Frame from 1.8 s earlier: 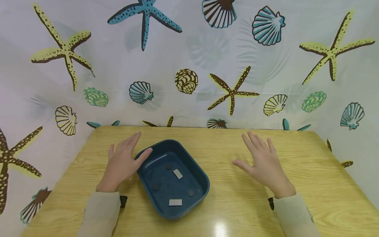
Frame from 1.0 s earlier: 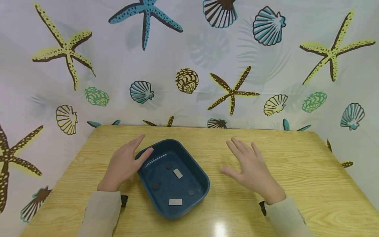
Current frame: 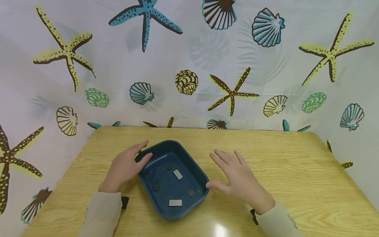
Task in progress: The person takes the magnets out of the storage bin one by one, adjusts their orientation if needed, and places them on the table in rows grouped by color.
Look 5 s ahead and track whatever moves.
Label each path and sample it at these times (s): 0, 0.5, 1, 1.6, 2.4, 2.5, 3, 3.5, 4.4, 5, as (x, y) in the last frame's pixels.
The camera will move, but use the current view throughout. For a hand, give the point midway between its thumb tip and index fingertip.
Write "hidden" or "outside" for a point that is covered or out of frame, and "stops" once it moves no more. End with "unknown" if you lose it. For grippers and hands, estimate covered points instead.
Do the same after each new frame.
dark blue plastic storage bin: (172, 180) (172, 180) (172, 180) (173, 180) (175, 181) (175, 181) (178, 181) stops
left hand: (144, 145) (143, 146) (144, 147) (142, 148) (142, 149) (142, 149) (143, 151) (145, 153) (146, 149) (148, 151)
right hand: (197, 163) (190, 170) (187, 174) (188, 174) (192, 172) (194, 171) (198, 167) (203, 163) (208, 167) (205, 177)

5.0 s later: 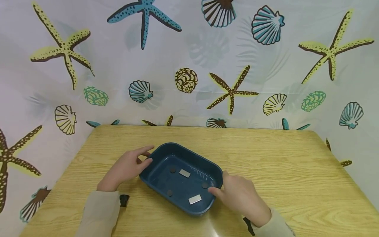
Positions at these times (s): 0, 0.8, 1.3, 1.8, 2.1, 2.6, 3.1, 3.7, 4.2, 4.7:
left hand: (147, 149) (145, 152) (146, 153) (145, 156) (144, 157) (144, 158) (146, 155) stops
right hand: (204, 176) (203, 173) (205, 166) (205, 161) (205, 159) (205, 156) (206, 156) (206, 165) (206, 162) (205, 160)

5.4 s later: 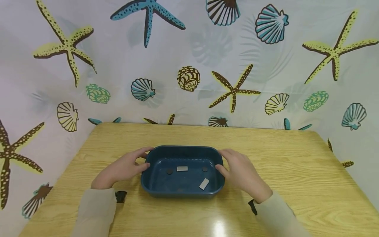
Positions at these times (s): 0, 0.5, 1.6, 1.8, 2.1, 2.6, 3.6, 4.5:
silver rectangular magnet: (204, 184) (204, 184) (204, 184) (204, 184) (203, 185) (201, 182) (193, 178) (193, 175)
right hand: (204, 154) (197, 153) (188, 171) (188, 174) (188, 175) (188, 174) (183, 173) (185, 175)

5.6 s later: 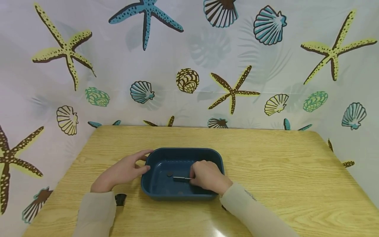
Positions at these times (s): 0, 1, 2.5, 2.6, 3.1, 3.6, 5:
silver rectangular magnet: (189, 178) (194, 166) (197, 165) (197, 165) (199, 166) (200, 165) (224, 152)
silver rectangular magnet: (179, 177) (182, 166) (184, 163) (184, 163) (187, 165) (187, 164) (164, 150)
left hand: (147, 154) (147, 151) (174, 159) (175, 160) (178, 162) (177, 162) (155, 149)
right hand: (181, 174) (185, 164) (187, 162) (187, 162) (189, 163) (189, 162) (212, 150)

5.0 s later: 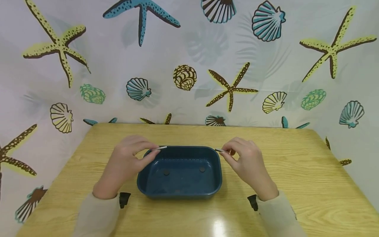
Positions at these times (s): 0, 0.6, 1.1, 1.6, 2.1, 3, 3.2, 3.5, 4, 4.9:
silver rectangular magnet: (160, 148) (170, 156) (176, 160) (181, 166) (181, 171) (182, 177) stops
left hand: (151, 148) (162, 154) (167, 158) (171, 163) (172, 166) (173, 170) (173, 171) (174, 170) (169, 164) (151, 154)

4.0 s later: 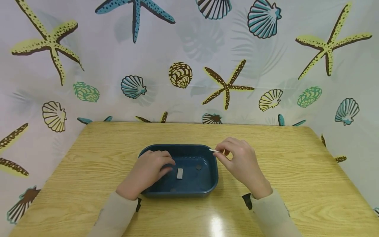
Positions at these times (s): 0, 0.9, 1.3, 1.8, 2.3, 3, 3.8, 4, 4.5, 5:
silver rectangular magnet: (215, 151) (218, 149) (219, 149) (223, 147) (227, 149) (229, 154) (231, 166) stops
left hand: (165, 163) (147, 153) (144, 151) stops
right hand: (202, 150) (206, 148) (207, 148) (211, 146) (214, 148) (216, 153) (217, 161) stops

